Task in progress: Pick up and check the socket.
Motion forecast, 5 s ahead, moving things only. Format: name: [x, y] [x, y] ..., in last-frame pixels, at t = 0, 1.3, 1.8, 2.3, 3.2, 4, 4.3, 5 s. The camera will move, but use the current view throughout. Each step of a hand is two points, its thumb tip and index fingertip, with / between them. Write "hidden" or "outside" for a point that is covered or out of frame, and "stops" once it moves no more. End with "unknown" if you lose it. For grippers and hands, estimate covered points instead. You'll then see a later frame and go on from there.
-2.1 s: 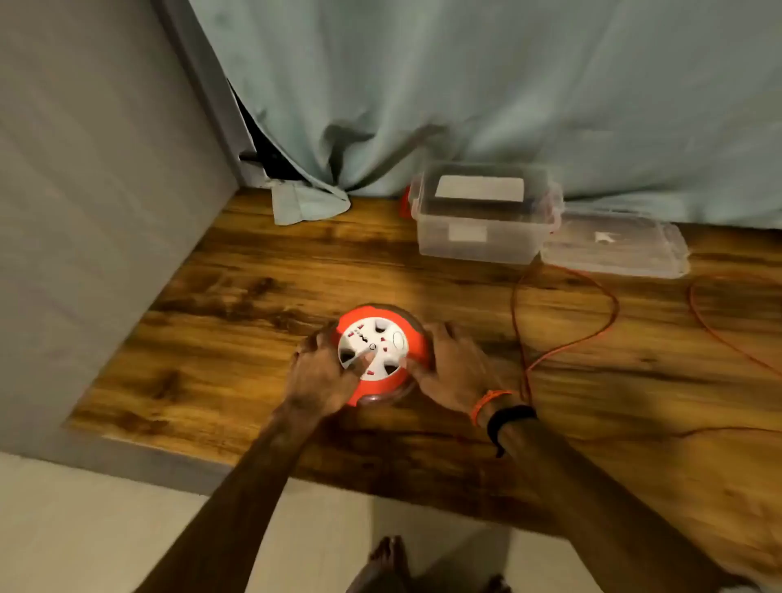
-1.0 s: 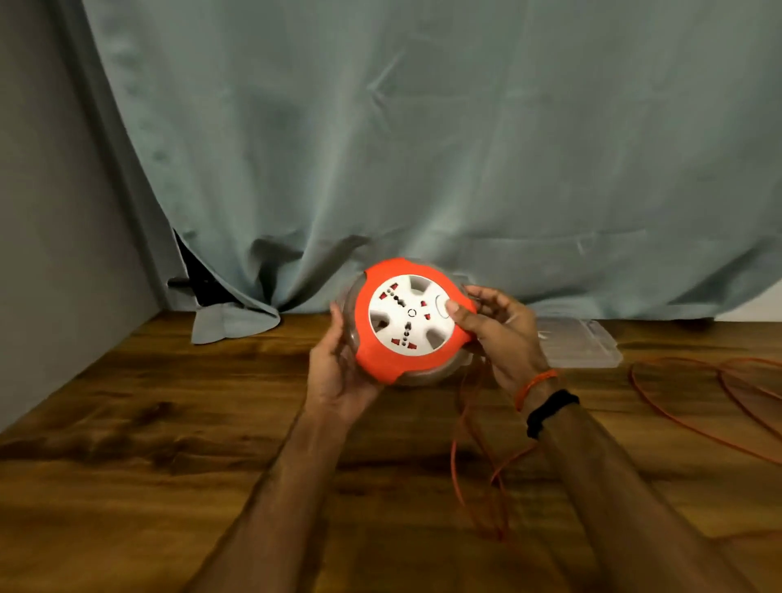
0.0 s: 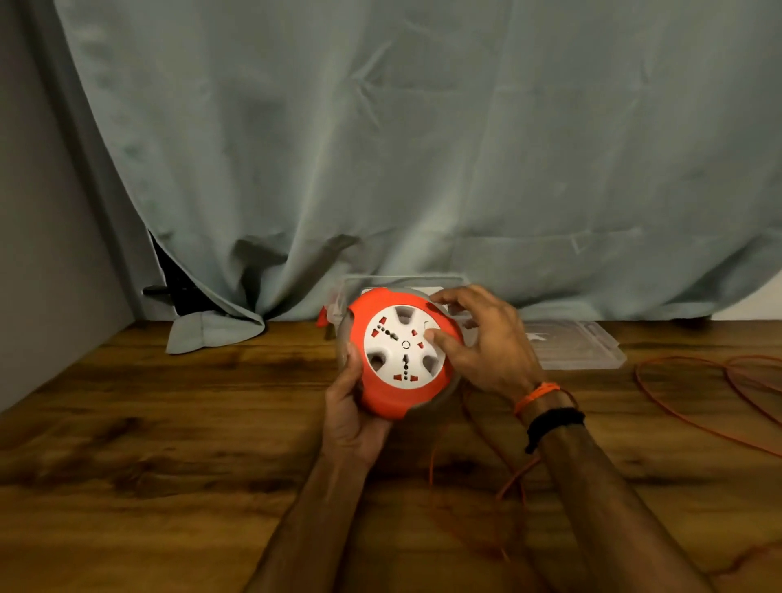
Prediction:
left hand: [370, 341]/[382, 326] [368, 344]/[382, 328] [379, 344]/[395, 328] [379, 341]/[385, 325] [394, 341]/[405, 327] [360, 335]/[397, 318] [374, 337]/[401, 322] [361, 332]/[392, 316]
right hand: [430, 332]/[433, 299] [387, 360]/[441, 317] [435, 370]/[415, 315] [432, 377]/[432, 322] [406, 371]/[447, 350] [441, 368]/[435, 325] [445, 372]/[422, 309] [398, 342]/[446, 366]

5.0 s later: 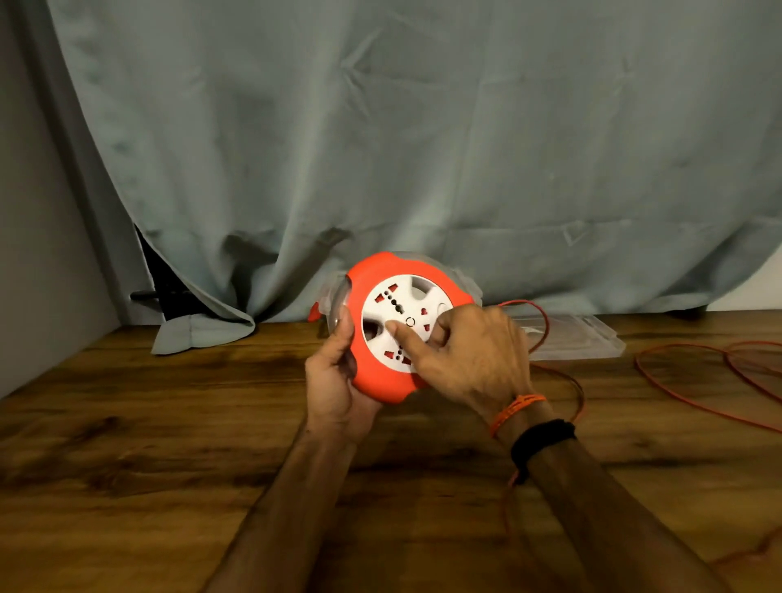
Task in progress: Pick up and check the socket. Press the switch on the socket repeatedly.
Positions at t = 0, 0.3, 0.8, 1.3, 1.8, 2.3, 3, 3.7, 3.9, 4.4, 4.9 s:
orange and white extension cord reel: [402, 325] [394, 323] [412, 328] [392, 321] [379, 322] [376, 320] [379, 323] [405, 335] stops
left hand: [352, 311]/[385, 300] [341, 309]/[370, 296] [364, 303]/[382, 295] [335, 304]/[372, 293] [321, 303]/[350, 289] [312, 301]/[349, 291] [327, 300]/[353, 289] [358, 305]/[382, 301] stops
right hand: [390, 319]/[441, 347] [420, 346]/[424, 305] [406, 354]/[451, 336] [435, 326]/[452, 325] [462, 347]/[462, 312] [477, 362]/[477, 352] [443, 323]/[453, 289] [409, 365]/[442, 331] [382, 350]/[445, 358] [440, 355]/[413, 297] [400, 365]/[449, 341]

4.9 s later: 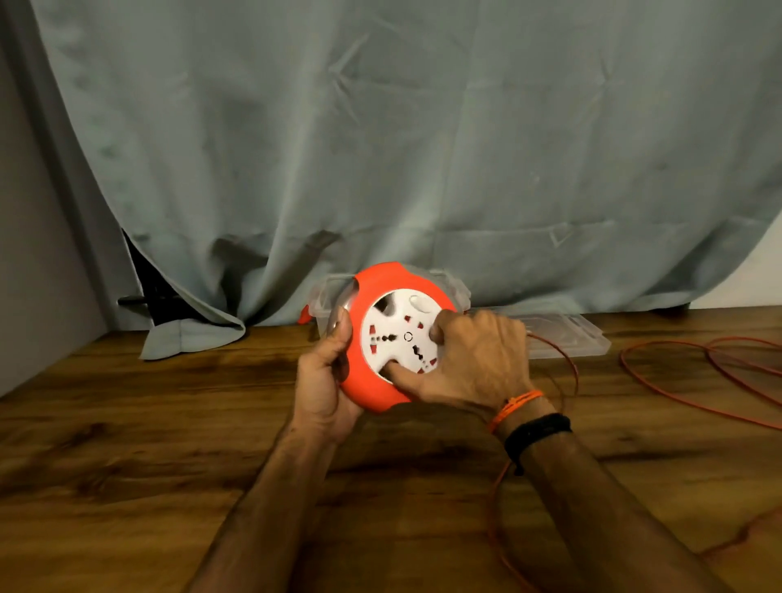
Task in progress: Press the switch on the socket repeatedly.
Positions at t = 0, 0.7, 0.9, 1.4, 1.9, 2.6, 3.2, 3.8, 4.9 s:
right hand: [389, 364]/[438, 340] [422, 356]/[405, 293] [415, 361]/[407, 302] [365, 340]/[432, 363] [422, 358]/[403, 301] [380, 347]/[435, 345] [420, 360]/[403, 302] [378, 352]/[438, 347] [412, 367]/[417, 313]

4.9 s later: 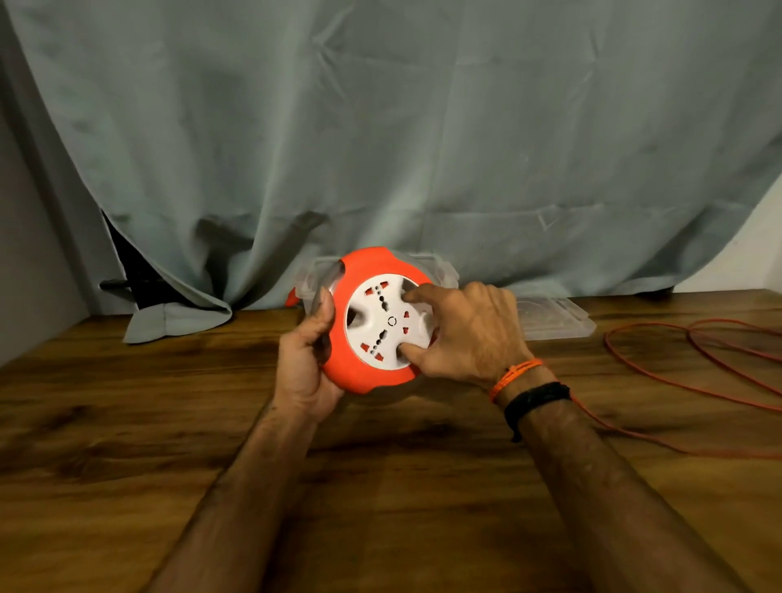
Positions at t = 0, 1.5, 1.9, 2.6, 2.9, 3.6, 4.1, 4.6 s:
right hand: [398, 347]/[404, 292] [366, 340]/[423, 327] [361, 325]/[411, 330] [408, 340]/[398, 285] [358, 334]/[421, 324] [418, 331]/[391, 276] [379, 342]/[423, 312] [383, 324]/[415, 311]

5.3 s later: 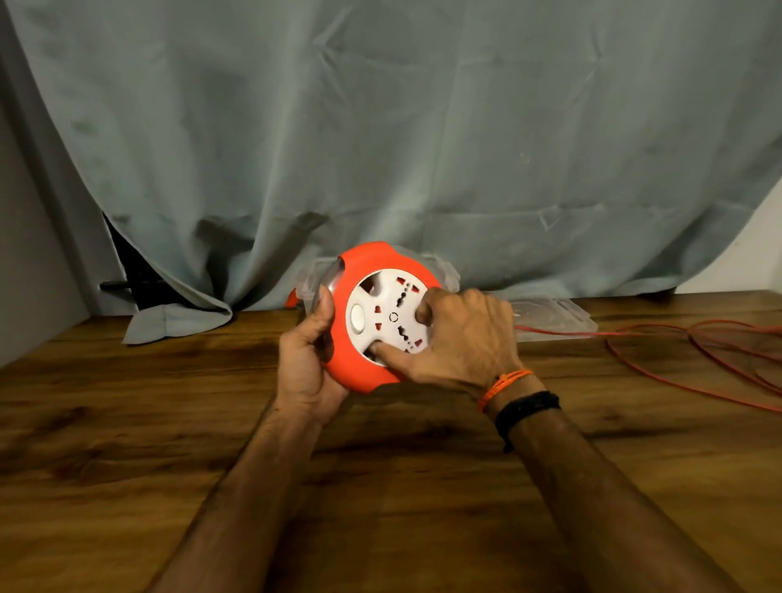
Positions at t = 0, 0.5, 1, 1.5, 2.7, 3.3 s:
right hand: [374, 346]/[420, 315] [369, 327]/[413, 329] [414, 335]/[392, 277] [359, 312]/[423, 339] [359, 326]/[423, 330] [413, 334]/[399, 277]

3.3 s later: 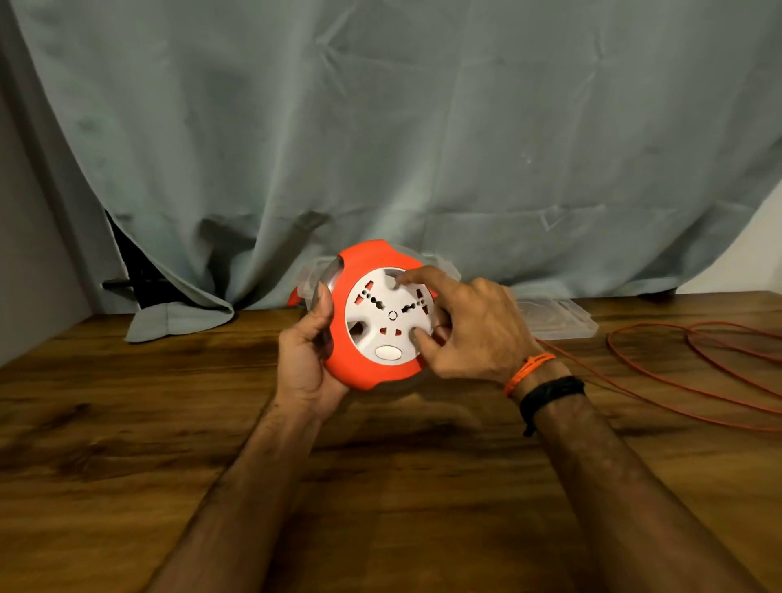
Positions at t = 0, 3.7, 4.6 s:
right hand: [414, 332]/[400, 276] [388, 316]/[419, 322] [411, 349]/[414, 292]

